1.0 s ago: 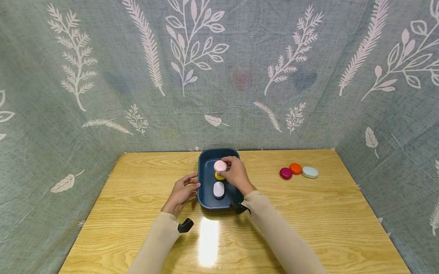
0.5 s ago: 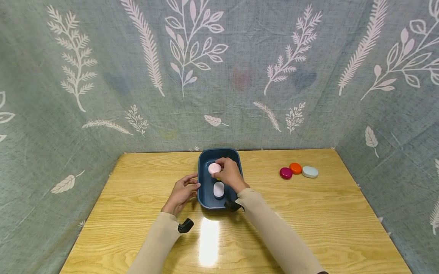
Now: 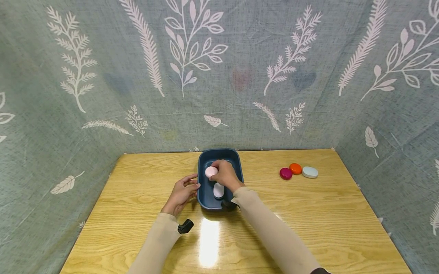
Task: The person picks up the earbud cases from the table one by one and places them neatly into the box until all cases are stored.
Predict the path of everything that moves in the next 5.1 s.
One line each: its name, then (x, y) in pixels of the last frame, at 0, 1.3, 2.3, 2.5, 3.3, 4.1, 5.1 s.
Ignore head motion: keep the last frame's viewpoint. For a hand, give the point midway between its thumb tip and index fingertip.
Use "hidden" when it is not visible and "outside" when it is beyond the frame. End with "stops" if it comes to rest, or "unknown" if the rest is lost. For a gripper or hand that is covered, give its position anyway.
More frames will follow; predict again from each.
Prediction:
right hand: (205, 173) (204, 175) (236, 164) (245, 165) (266, 170) (281, 173) (285, 176)

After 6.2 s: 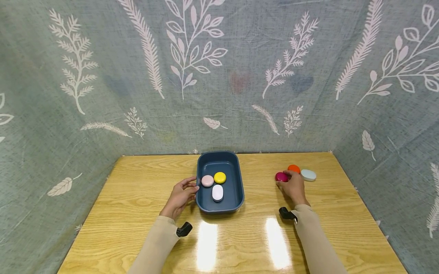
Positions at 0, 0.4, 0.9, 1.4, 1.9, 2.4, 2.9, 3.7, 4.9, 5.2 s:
magenta round earbud case: (282, 177) (280, 175) (276, 171) (271, 169) (264, 169) (258, 167) (249, 165) (235, 164) (220, 163) (218, 163)
right hand: (277, 178) (274, 176) (271, 172) (266, 169) (259, 169) (252, 169) (243, 166) (228, 164) (213, 164) (212, 164)

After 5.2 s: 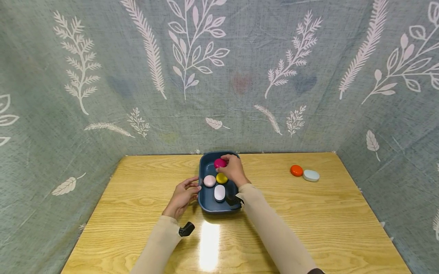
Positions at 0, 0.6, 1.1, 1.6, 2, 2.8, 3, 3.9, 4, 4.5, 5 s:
magenta round earbud case: (220, 164) (216, 165) (215, 167) stops
right hand: (214, 164) (210, 166) (209, 167) (208, 168) (208, 168) (222, 163) (227, 163) (257, 167) (260, 168) (273, 170) (287, 171)

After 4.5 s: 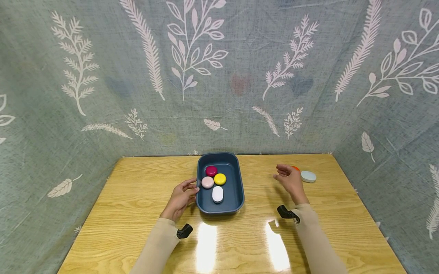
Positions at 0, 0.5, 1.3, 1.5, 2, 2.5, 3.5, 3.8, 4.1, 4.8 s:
orange round earbud case: (296, 169) (296, 169) (296, 169) (293, 171) (293, 171) (292, 172) (289, 172) (284, 169) (279, 169) (270, 167)
right hand: (271, 171) (284, 172) (290, 173) (291, 173) (289, 172) (288, 172) (284, 171) (279, 170) (274, 169) (265, 167)

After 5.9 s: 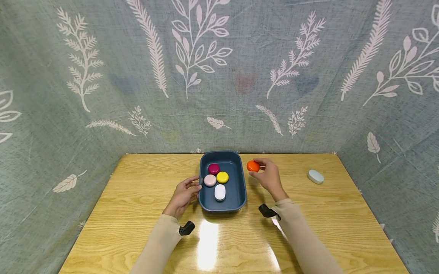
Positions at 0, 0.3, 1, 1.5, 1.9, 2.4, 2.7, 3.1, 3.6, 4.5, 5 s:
orange round earbud case: (253, 166) (247, 166) (234, 164) (229, 163) (226, 164) (224, 164) (224, 165) stops
right hand: (247, 167) (241, 167) (227, 165) (222, 165) (219, 164) (217, 165) (218, 165) (218, 165) (220, 161) (247, 159) (260, 162)

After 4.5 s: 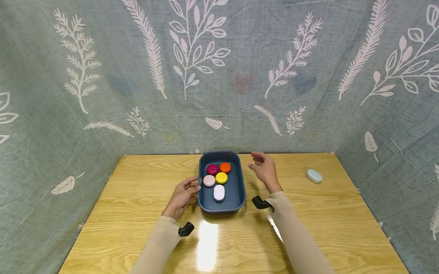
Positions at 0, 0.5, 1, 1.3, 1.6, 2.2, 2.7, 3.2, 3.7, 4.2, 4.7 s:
right hand: (245, 159) (259, 162) (272, 164) (279, 165) (288, 169) (306, 174) (315, 177) (313, 178) (311, 177) (310, 178) (304, 175)

